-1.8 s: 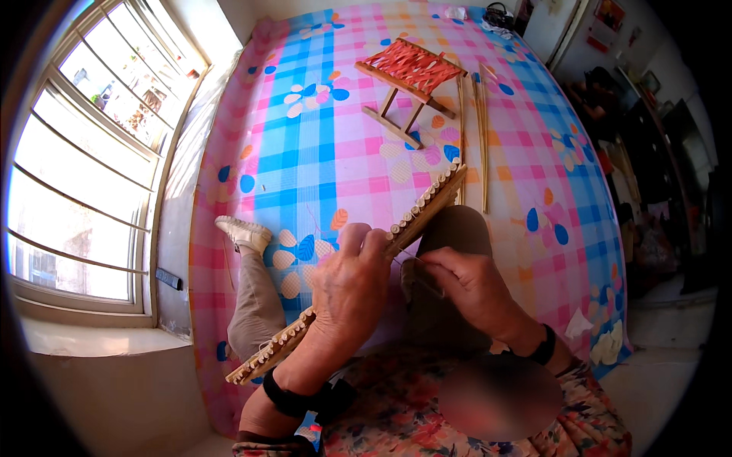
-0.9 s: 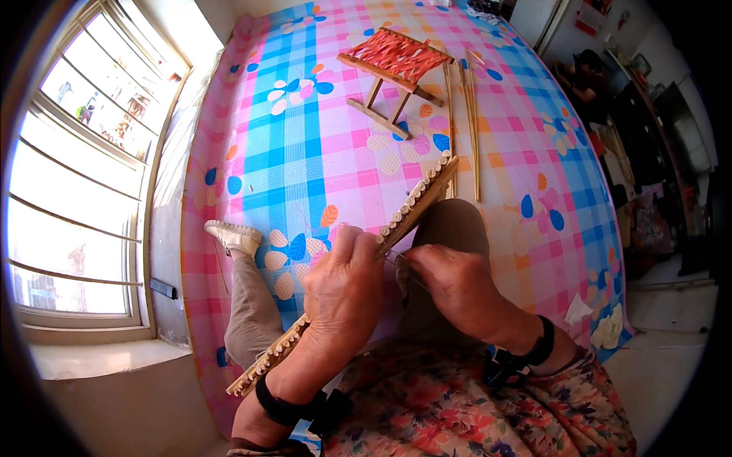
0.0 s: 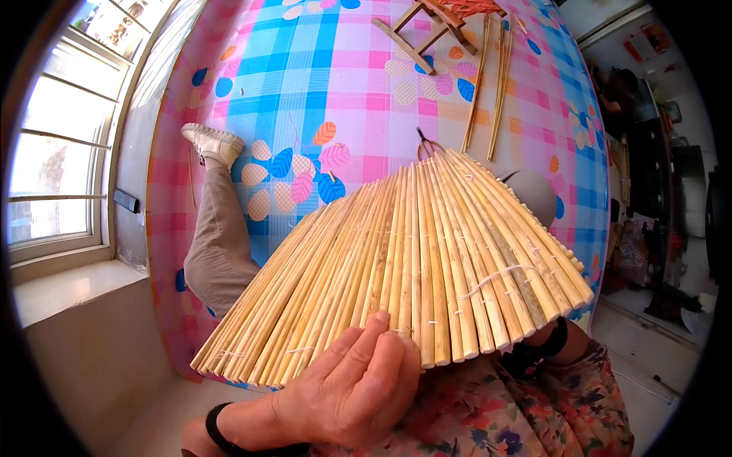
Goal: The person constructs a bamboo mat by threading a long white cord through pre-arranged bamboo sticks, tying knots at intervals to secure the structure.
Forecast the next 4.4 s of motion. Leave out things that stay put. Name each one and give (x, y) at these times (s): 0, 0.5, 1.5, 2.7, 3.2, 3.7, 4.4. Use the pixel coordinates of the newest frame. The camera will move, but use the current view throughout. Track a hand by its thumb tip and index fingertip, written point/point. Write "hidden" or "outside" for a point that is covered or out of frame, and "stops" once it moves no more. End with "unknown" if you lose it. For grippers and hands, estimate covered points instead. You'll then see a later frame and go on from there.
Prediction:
bamboo stick mat: (395, 263) (381, 255) (373, 230) (331, 207) (336, 203) (341, 214) (330, 209)
long white cord: (492, 278) (512, 316) (469, 229) (426, 257) (422, 254) (425, 250) (461, 199)
left hand: (394, 367)/(402, 344) (398, 382)/(402, 371) (379, 316)/(387, 289) (375, 207)/(386, 191) (394, 203)/(394, 192) (409, 213)/(425, 200) (372, 210)/(378, 196)
right hand: (452, 281)/(439, 269) (454, 298)/(443, 286) (433, 305)/(416, 295) (427, 219)/(410, 221) (423, 212)/(407, 216) (440, 203)/(435, 208) (458, 210)/(442, 197)

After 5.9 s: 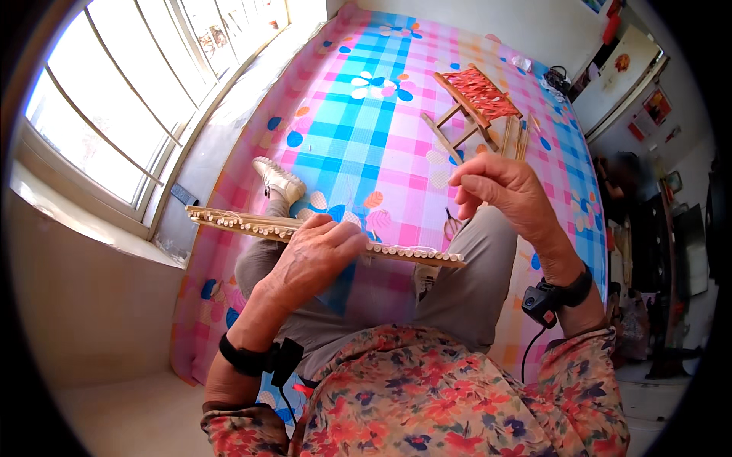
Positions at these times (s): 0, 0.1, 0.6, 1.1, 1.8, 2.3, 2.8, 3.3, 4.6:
bamboo stick mat: (326, 238) (325, 239) (321, 241) (316, 237) (310, 235) (305, 231) (299, 226) (302, 226) (312, 228)
long white cord: (421, 248) (412, 246) (367, 252) (367, 264) (370, 192) (396, 202) (352, 247) (352, 254) (342, 201)
metal needle: hidden hidden (354, 241) (364, 199) (381, 133) hidden hidden hidden (328, 156)
left hand: (351, 255)/(363, 244) (351, 260)/(360, 248) (345, 274)/(354, 262) (352, 285)/(361, 270) (339, 272)/(349, 257) (338, 244)/(343, 239) (338, 250)/(341, 243) (334, 257)/(345, 246) (333, 274)/(345, 260)
right hand: (465, 182)/(453, 184) (435, 203)/(425, 207) (358, 243)/(362, 256) (352, 257)/(366, 268) (382, 133)/(373, 153) (408, 132)/(403, 131) (363, 235)/(360, 236) (366, 238)/(368, 242) (326, 165)/(330, 183)

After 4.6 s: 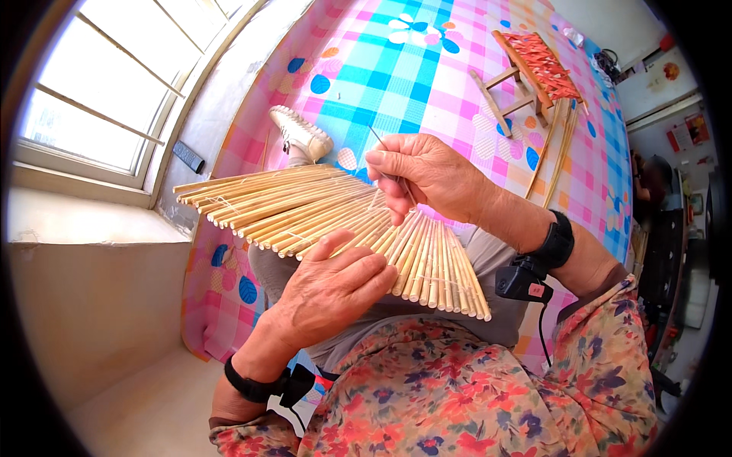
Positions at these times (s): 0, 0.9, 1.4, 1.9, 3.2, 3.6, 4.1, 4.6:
bamboo stick mat: (349, 228) (336, 236) (335, 238) hidden (354, 232) (368, 242) (362, 248) (356, 250)
long white cord: (395, 206) (376, 290) (376, 289) (376, 285) (433, 208) hidden hidden hidden
metal needle: (379, 139) (384, 289) (378, 296) (375, 294) hidden hidden hidden hidden
left hand: (373, 289)/(389, 275) (319, 284)/(324, 277) (321, 285)/(326, 278) unknown
right hand: (375, 152)/(380, 178) (397, 286)/(394, 284) (406, 296)/(389, 292) (404, 299)/(384, 290) (447, 225)/(432, 221) (471, 246)/(456, 246) (468, 247)/(452, 250) (462, 250)/(463, 246)

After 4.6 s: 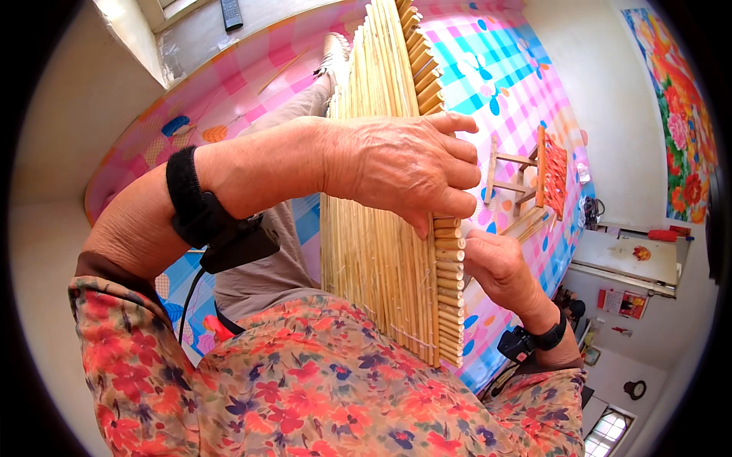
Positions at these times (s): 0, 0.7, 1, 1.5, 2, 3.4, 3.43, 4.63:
bamboo stick mat: (383, 206) (392, 203) (402, 197) stops
left hand: (414, 229)/(454, 210) (443, 225)/(472, 203) (455, 219)/(487, 202) (444, 220)/(475, 206) (444, 224)/(470, 208) (434, 235)/(460, 214) (434, 235)/(461, 214) (433, 227)/(464, 210)
right hand: (463, 263)/(471, 260) (483, 255)/(479, 244) (489, 256)/(487, 245) (488, 261)/(482, 247) (483, 263)/(477, 250) (470, 263)/(471, 260) (469, 263)/(471, 260) (473, 257)/(476, 252)

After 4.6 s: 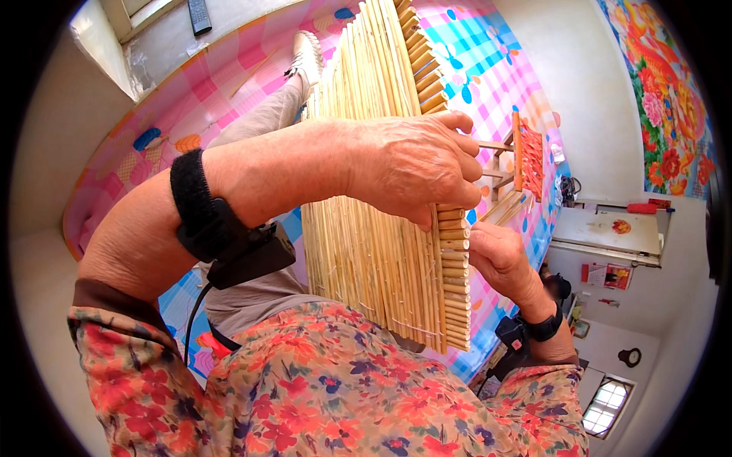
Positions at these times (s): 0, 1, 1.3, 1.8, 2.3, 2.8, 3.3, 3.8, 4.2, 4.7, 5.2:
bamboo stick mat: (381, 197) (378, 194) (382, 195) (383, 193) (384, 191) (383, 192) (382, 195) (392, 193) (495, 178) (526, 211) (480, 168)
long white cord: hidden hidden hidden (448, 232) hidden hidden hidden (494, 215) (528, 202) (566, 187) (579, 196)
metal needle: hidden hidden hidden hidden hidden hidden hidden hidden (521, 189) (575, 176) (578, 220)
left hand: (419, 225)/(449, 206) (417, 227)/(447, 207) (417, 225)/(445, 207) (407, 228)/(434, 208) (407, 230)/(435, 211) (404, 232)/(432, 212) (399, 232)/(425, 214) (400, 207)/(421, 184) (507, 172)/(516, 130) (557, 161)/(532, 119) (524, 96)/(490, 63)
right hand: (460, 250)/(462, 245) (456, 252)/(461, 244) (457, 253)/(458, 245) (449, 258)/(453, 252) (446, 258)/(450, 254) (453, 265)/(444, 249) (436, 264)/(427, 224) (517, 233)/(518, 213) (535, 258)/(553, 247) (568, 191)/(581, 186) (579, 243)/(580, 241)

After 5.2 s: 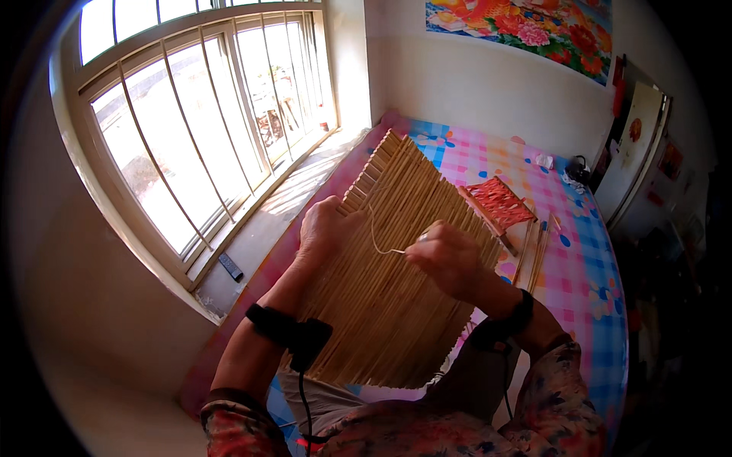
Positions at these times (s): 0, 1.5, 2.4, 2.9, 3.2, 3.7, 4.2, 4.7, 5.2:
long white cord: (377, 246) (362, 268) (375, 261) (424, 282) (432, 290) (438, 293) (468, 267) (432, 287) hidden
metal needle: (400, 251) hidden hidden (480, 311) hidden hidden hidden (430, 248) hidden
left hand: (367, 216)/(348, 216) (349, 259)/(340, 238) (348, 259)/(341, 247) (352, 266)/(347, 255) (351, 262)/(348, 256) (348, 260)/(349, 255) (349, 262)/(350, 253) (352, 265)/(352, 256) (357, 268)/(357, 256)
right hand: (425, 257)/(425, 256) (368, 288)/(368, 286) (348, 288)/(359, 299) (492, 317)/(485, 323) (529, 325)/(525, 328) (556, 322)/(554, 325) (594, 268)/(592, 270) (445, 252)/(441, 245) (385, 269)/(378, 260)

